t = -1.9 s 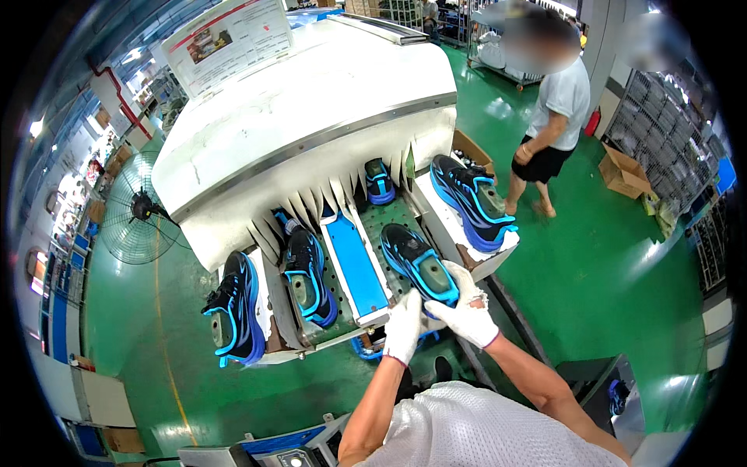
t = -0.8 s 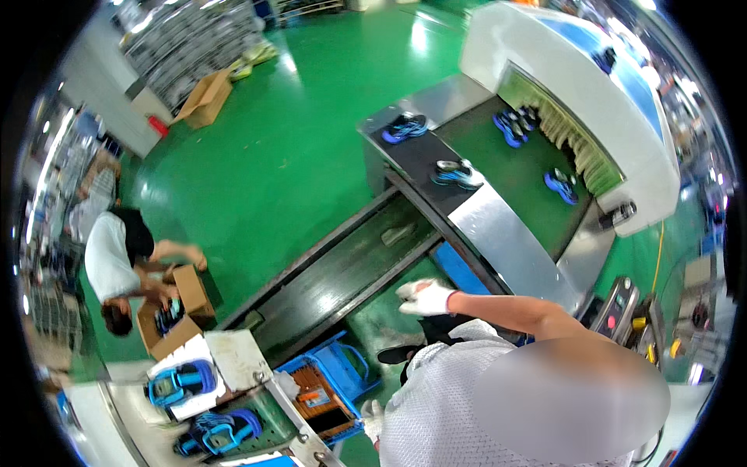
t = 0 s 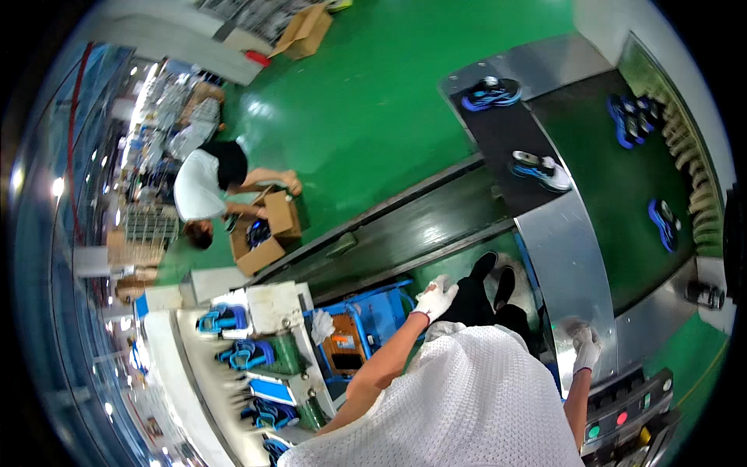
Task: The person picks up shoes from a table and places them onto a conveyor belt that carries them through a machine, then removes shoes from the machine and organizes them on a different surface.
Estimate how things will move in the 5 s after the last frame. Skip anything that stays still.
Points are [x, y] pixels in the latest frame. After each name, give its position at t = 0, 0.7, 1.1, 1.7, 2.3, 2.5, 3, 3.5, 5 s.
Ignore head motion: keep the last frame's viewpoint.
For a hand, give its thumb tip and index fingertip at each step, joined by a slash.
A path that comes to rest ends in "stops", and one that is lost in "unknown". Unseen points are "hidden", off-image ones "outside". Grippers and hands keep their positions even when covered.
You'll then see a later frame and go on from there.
black sneaker with blue sole: [621, 121] [621, 121] [621, 121] [633, 130] [624, 374] [580, 463] outside outside outside
black sneaker with blue sole: hidden hidden hidden hidden outside outside outside outside [591, 358]
left hand: [455, 288]/[444, 278] [514, 261]/[510, 246] [563, 224]/[567, 208] [618, 129]/[618, 121] [590, 381]/[593, 384] [569, 459]/outside outside outside [571, 362]/[594, 347]
right hand: [587, 327]/[589, 325] [572, 362]/[573, 362] [549, 392]/[546, 397] [483, 394]/[480, 399] [579, 352]/[594, 371] [562, 424]/[556, 424] outside outside [526, 460]/outside

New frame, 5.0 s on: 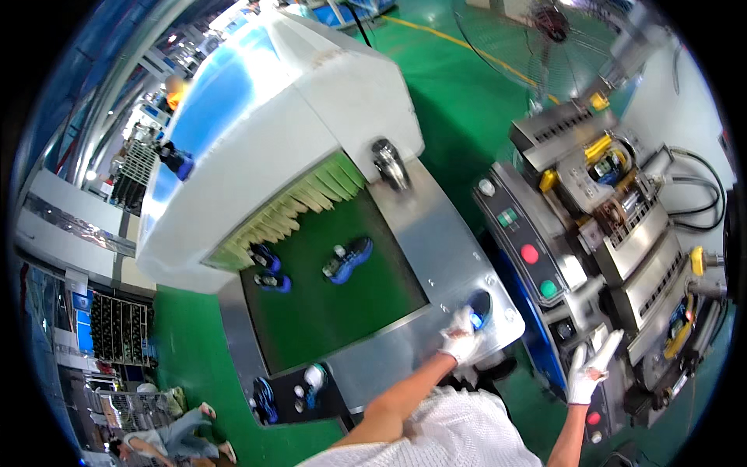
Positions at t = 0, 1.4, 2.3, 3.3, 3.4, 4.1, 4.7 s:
black sneaker with blue sole: [476, 313] [468, 327] [468, 327] [469, 315] stops
black sneaker with blue sole: [348, 259] [526, 342] [612, 357] [593, 335] [594, 335] [587, 341] [552, 316]
left hand: [482, 335]/[467, 308] [515, 301]/[520, 268] [455, 305]/[443, 283] [471, 328]/[471, 299] [469, 328]/[473, 301] [465, 328]/[466, 300] [463, 322]/[467, 300]
right hand: [592, 347]/[615, 334] [566, 357]/[553, 323] [638, 381]/[625, 333] [619, 364]/[608, 333] [617, 362]/[607, 333] [613, 368]/[600, 337] [565, 369]/[577, 348]

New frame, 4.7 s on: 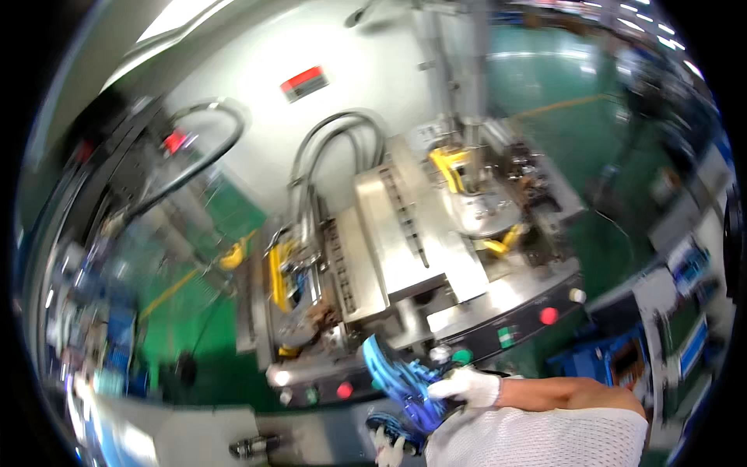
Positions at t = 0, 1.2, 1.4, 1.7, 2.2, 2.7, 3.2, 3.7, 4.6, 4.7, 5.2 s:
black sneaker with blue sole: [394, 431] [393, 433] [393, 433] [393, 433] [393, 433] [393, 433] [393, 433] [393, 433] [423, 443] [450, 446] [657, 407]
black sneaker with blue sole: [406, 383] [423, 361] [430, 358] [441, 360] [411, 342] [318, 256] [317, 221] [283, 287] hidden hidden hidden
black sneaker with blue sole: [299, 280] [299, 280] [299, 280] [293, 265] [262, 313] [359, 466] [382, 464] [385, 464] [399, 454] [424, 445] [642, 384]
left hand: [402, 437]/[384, 428] [288, 378]/[279, 362] [289, 313]/[274, 298] [298, 275]/[281, 269] [263, 324]/[240, 321] outside [404, 457]/outside [407, 454]/[393, 465] [412, 460]/[388, 456] [436, 454]/[408, 443] [618, 399]/[613, 367]
right hand: [440, 415]/[426, 398] [440, 379]/[422, 360] [446, 379]/[429, 365] [457, 382]/[440, 361] [424, 358]/[413, 347] [305, 256]/[309, 248] [308, 232]/[310, 231] [396, 370]/[365, 347] [430, 447]/[438, 435] [455, 450]/[466, 420] [646, 414]/[646, 413]

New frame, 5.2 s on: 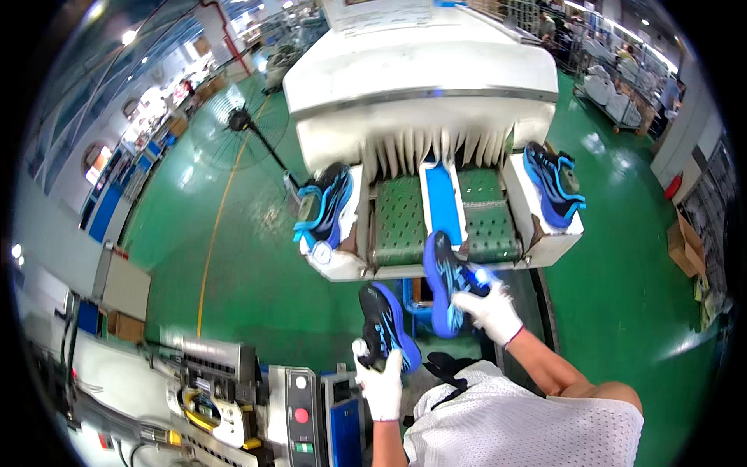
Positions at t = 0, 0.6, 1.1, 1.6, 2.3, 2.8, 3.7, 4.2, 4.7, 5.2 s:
black sneaker with blue sole: [168, 404] [168, 404] [168, 404] [168, 404] [168, 404] [168, 404] [210, 406] outside outside outside
black sneaker with blue sole: [455, 283] [474, 168] hidden hidden hidden hidden [339, 194] hidden hidden hidden
black sneaker with blue sole: [388, 328] [410, 172] hidden hidden hidden hidden [304, 193] hidden hidden hidden
black sneaker with blue sole: outside outside outside outside outside outside [299, 399] [204, 404] [208, 377] hidden
left hand: [398, 353]/[362, 344] [411, 200]/[387, 190] outside outside outside outside [209, 401]/[201, 407] outside outside outside
right hand: [456, 300]/[469, 280] [465, 184]/[484, 165] [360, 459]/[341, 451] [403, 438]/[390, 435] outside outside [307, 408]/[303, 389] [197, 403]/[205, 394] [211, 389]/[212, 375] [308, 433]/[279, 444]

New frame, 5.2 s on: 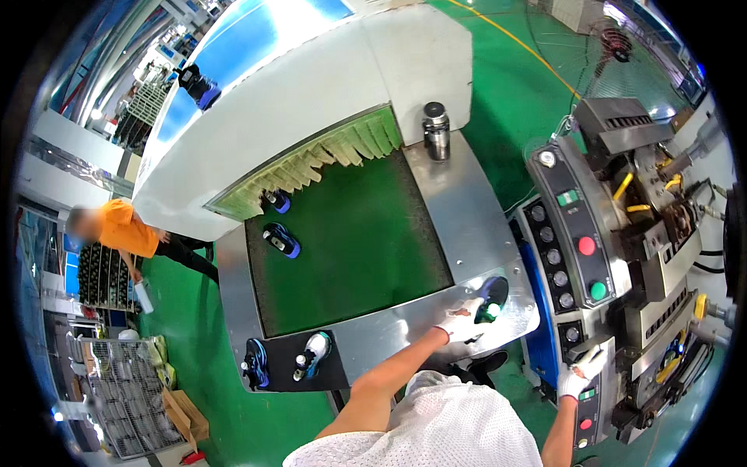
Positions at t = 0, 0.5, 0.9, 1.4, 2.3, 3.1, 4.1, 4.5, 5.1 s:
black sneaker with blue sole: hidden hidden hidden hidden [665, 190] [637, 182] [431, 290] [418, 297] [436, 290]
black sneaker with blue sole: [281, 241] [279, 249] [317, 276] [463, 295] [641, 335] [636, 342] [623, 195] [618, 187] [646, 185]
left hand: [486, 325]/[474, 295] [279, 245]/[269, 236] [310, 272]/[309, 268] [489, 297]/[499, 279] [625, 224]/[635, 204] [635, 182]/[628, 159] [422, 314]/[405, 300] [418, 321]/[398, 310] [446, 316]/[425, 304]
right hand: [574, 359]/[603, 343] [545, 409]/[565, 399] [501, 349]/[518, 330] [464, 317]/[469, 296] [653, 361]/[641, 326] [641, 359]/[631, 336] [626, 188]/[629, 193] [622, 179]/[630, 186] [552, 288]/[573, 261]

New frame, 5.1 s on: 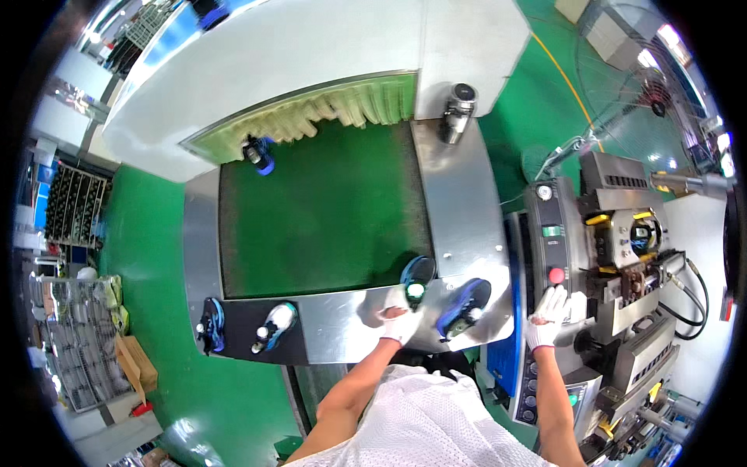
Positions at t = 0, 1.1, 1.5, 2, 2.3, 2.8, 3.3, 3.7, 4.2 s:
black sneaker with blue sole: [463, 308] [472, 450] outside outside outside stops
black sneaker with blue sole: [416, 280] [482, 422] outside outside outside stops
left hand: [419, 307]/[399, 290] [456, 418]/[474, 380] outside outside outside outside outside outside outside
right hand: [529, 303]/[555, 283] [460, 452]/[459, 448] outside outside outside outside outside outside outside

